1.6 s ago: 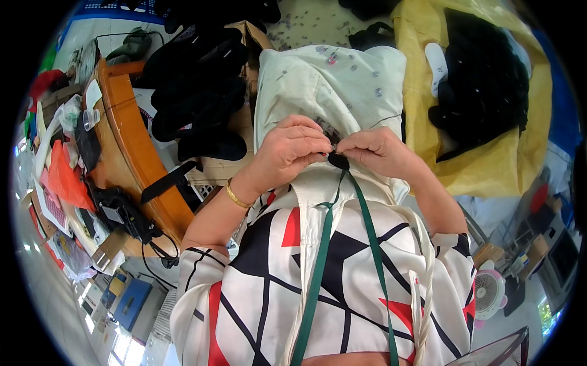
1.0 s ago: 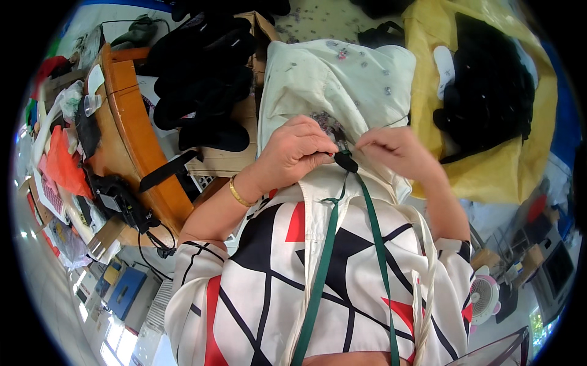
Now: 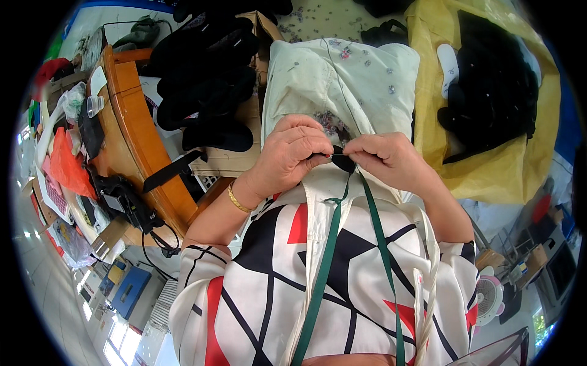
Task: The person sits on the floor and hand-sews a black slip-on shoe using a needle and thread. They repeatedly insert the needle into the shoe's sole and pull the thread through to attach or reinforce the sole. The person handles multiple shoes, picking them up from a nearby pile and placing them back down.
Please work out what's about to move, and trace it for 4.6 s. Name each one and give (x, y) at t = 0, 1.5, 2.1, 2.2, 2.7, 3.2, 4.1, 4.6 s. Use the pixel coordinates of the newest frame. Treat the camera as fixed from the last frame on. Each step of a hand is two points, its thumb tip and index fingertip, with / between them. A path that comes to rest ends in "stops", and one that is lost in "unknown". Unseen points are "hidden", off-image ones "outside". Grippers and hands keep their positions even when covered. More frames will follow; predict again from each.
small black fabric bow with rhinestone: (336, 158) (340, 173) (340, 175) (340, 174) (329, 152) (330, 140) (335, 124) (340, 121)
sewing needle with black thread: (338, 154) (340, 167) (340, 168) (341, 166) (338, 151) (365, 137) (350, 109) (357, 115)
left hand: (329, 160)/(328, 150) (333, 175)/(335, 165) (331, 175)/(334, 168) (331, 175)/(334, 167) (331, 158)/(330, 147) (328, 145)/(326, 139) (180, 94)/(178, 92) (178, 97)/(173, 99)
right hand: (357, 158)/(350, 152) (349, 169)/(343, 167) (346, 173)/(344, 171) (346, 173)/(343, 166) (343, 156)/(343, 148) (378, 123)/(372, 132) (354, 119)/(358, 120) (363, 118)/(365, 117)

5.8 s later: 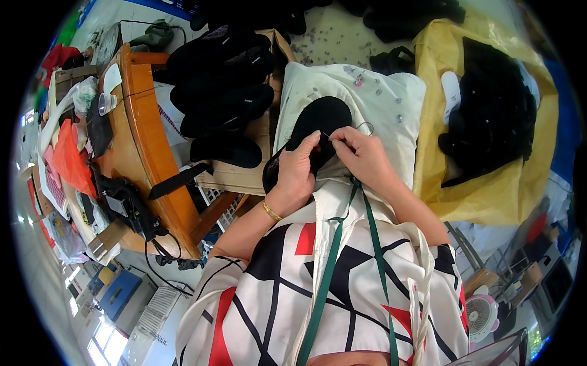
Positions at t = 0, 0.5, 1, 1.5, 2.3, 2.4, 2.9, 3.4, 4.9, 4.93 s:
black slip-on shoe with floral lining: (310, 137) (310, 138) (310, 137) (310, 140) (310, 142) (309, 142) (318, 144) (362, 137) (355, 139) (354, 139)
sewing needle with black thread: (327, 136) (326, 137) (328, 143) (319, 130) (345, 102) (339, 106) (380, 106) (462, 141) (456, 162) (455, 161)
left hand: (316, 133)/(317, 137) (317, 135)/(317, 137) (317, 137)/(317, 138) (324, 142)/(328, 140) (330, 145)/(334, 134) (327, 146)/(331, 133) (338, 144)/(329, 142) (366, 164)/(370, 152) (355, 168)/(354, 155) (355, 170)/(355, 156)
right hand: (338, 145)/(336, 139) (338, 144)/(335, 140) (337, 146)/(335, 143) (333, 139)/(332, 133) (338, 127)/(336, 113) (333, 132)/(332, 121) (380, 105)/(374, 113) (472, 145)/(466, 142) (460, 166)/(458, 162) (458, 165)/(456, 161)

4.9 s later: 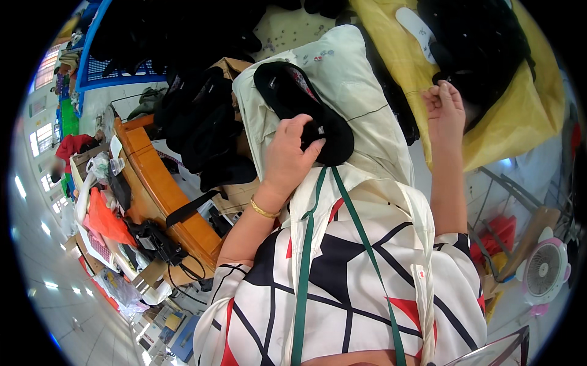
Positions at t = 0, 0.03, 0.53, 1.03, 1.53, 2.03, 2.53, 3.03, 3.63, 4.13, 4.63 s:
small black fabric bow with rhinestone: (320, 132) (320, 133) (317, 135) (321, 141) (320, 142) (329, 142) (336, 138) (335, 133) (336, 134) (332, 132) (329, 135)
sewing needle with black thread: (438, 84) (435, 84) (381, 98) (323, 134) (322, 134) (333, 139) (344, 134) (344, 138) hidden hidden hidden
left hand: (320, 140)/(311, 126) (321, 142)/(312, 128) (319, 137)/(315, 129) (311, 133)/(314, 133) (311, 133)/(315, 132) (320, 138)/(318, 134) (331, 139)/(330, 136) stops
right hand: (444, 87)/(441, 84) (441, 87)/(437, 83) (386, 102)/(381, 102) (337, 141)/(332, 135) (337, 142)/(332, 134) (339, 143)/(338, 143) (344, 138)/(342, 140) (347, 141)/(341, 140) (342, 141)/(338, 129) (340, 140)/(336, 128) (330, 132)/(334, 127)

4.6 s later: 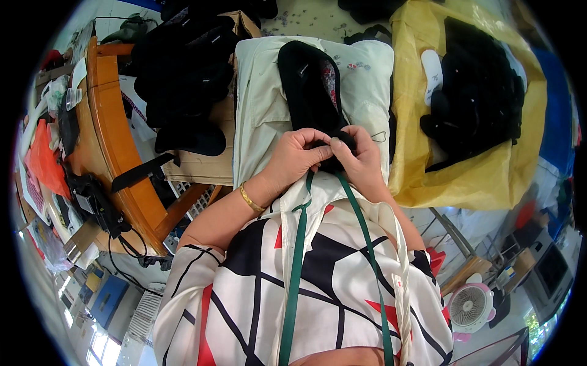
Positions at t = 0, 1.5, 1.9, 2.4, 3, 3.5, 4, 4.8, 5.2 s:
small black fabric bow with rhinestone: (332, 144) (303, 145) (299, 160) (298, 158) (301, 157) (300, 158) (300, 157) stops
sewing needle with black thread: hidden (323, 120) (450, 141) (348, 137) (305, 149) (291, 142) (292, 143) (325, 121) (303, 153)
left hand: (334, 150)/(333, 146) (304, 154)/(303, 145) (292, 163)/(298, 155) (283, 161)/(297, 152) (281, 162)/(296, 154) (288, 164)/(297, 154) (289, 163)/(298, 155) (294, 157)/(296, 150) (293, 157)/(290, 151)
right hand: (336, 141)/(339, 136) (318, 138)/(320, 138) (462, 143)/(453, 146) (354, 141)/(349, 139) (317, 155)/(313, 148) (305, 146)/(308, 138) (295, 138)/(297, 135) (342, 123)/(338, 119) (315, 160)/(312, 156)

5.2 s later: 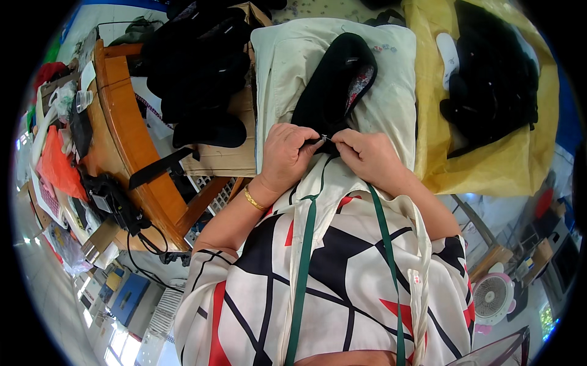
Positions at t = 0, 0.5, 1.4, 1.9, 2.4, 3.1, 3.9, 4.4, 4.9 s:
sewing needle with black thread: (328, 139) (329, 139) (317, 129) (323, 130) (318, 127) (473, 34) (336, 92) (312, 102) (334, 86)
left hand: (318, 144)/(315, 137) (317, 143)/(315, 137) (316, 151)/(320, 138) (317, 151)/(324, 140) (317, 151)/(321, 142) (317, 148)/(320, 138) (318, 145)/(318, 137) (315, 136)/(313, 130) (313, 154)/(288, 141)
right hand: (341, 146)/(338, 142) (339, 145)/(337, 141) (326, 130)/(334, 127) (328, 130)/(331, 125) (318, 128)/(323, 127) (482, 45)/(466, 33) (341, 117)/(342, 116) (332, 93)/(332, 109) (355, 78)/(353, 99)

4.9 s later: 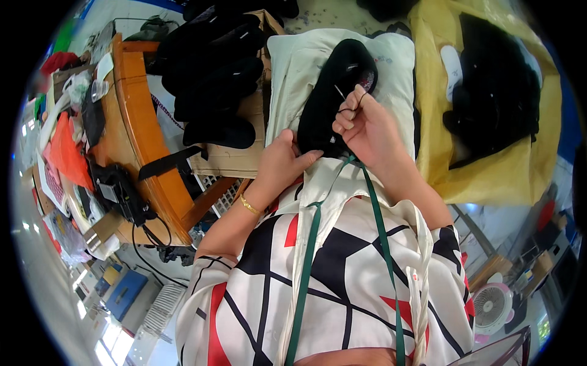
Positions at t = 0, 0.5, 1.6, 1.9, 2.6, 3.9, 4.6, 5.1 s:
black slip-on shoe with floral lining: (336, 97) (299, 108) (316, 109) stops
small black fabric bow with rhinestone: (332, 140) (285, 97) hidden hidden (293, 96) (290, 94) (291, 93) (292, 89)
sewing needle with black thread: (340, 92) (315, 78) (331, 88) (348, 129) (300, 91) stops
left hand: (318, 157)/(295, 144) (264, 71)/(283, 59) (297, 66)/(278, 78) (324, 86)/(288, 82) (288, 86)/(284, 93) stops
right hand: (360, 86)/(358, 105) (345, 55)/(345, 72) (355, 77)/(351, 94) (342, 145)/(344, 144) (312, 101)/(311, 99) (313, 103)/(316, 98) (311, 99)/(311, 94) (307, 90)/(311, 86)

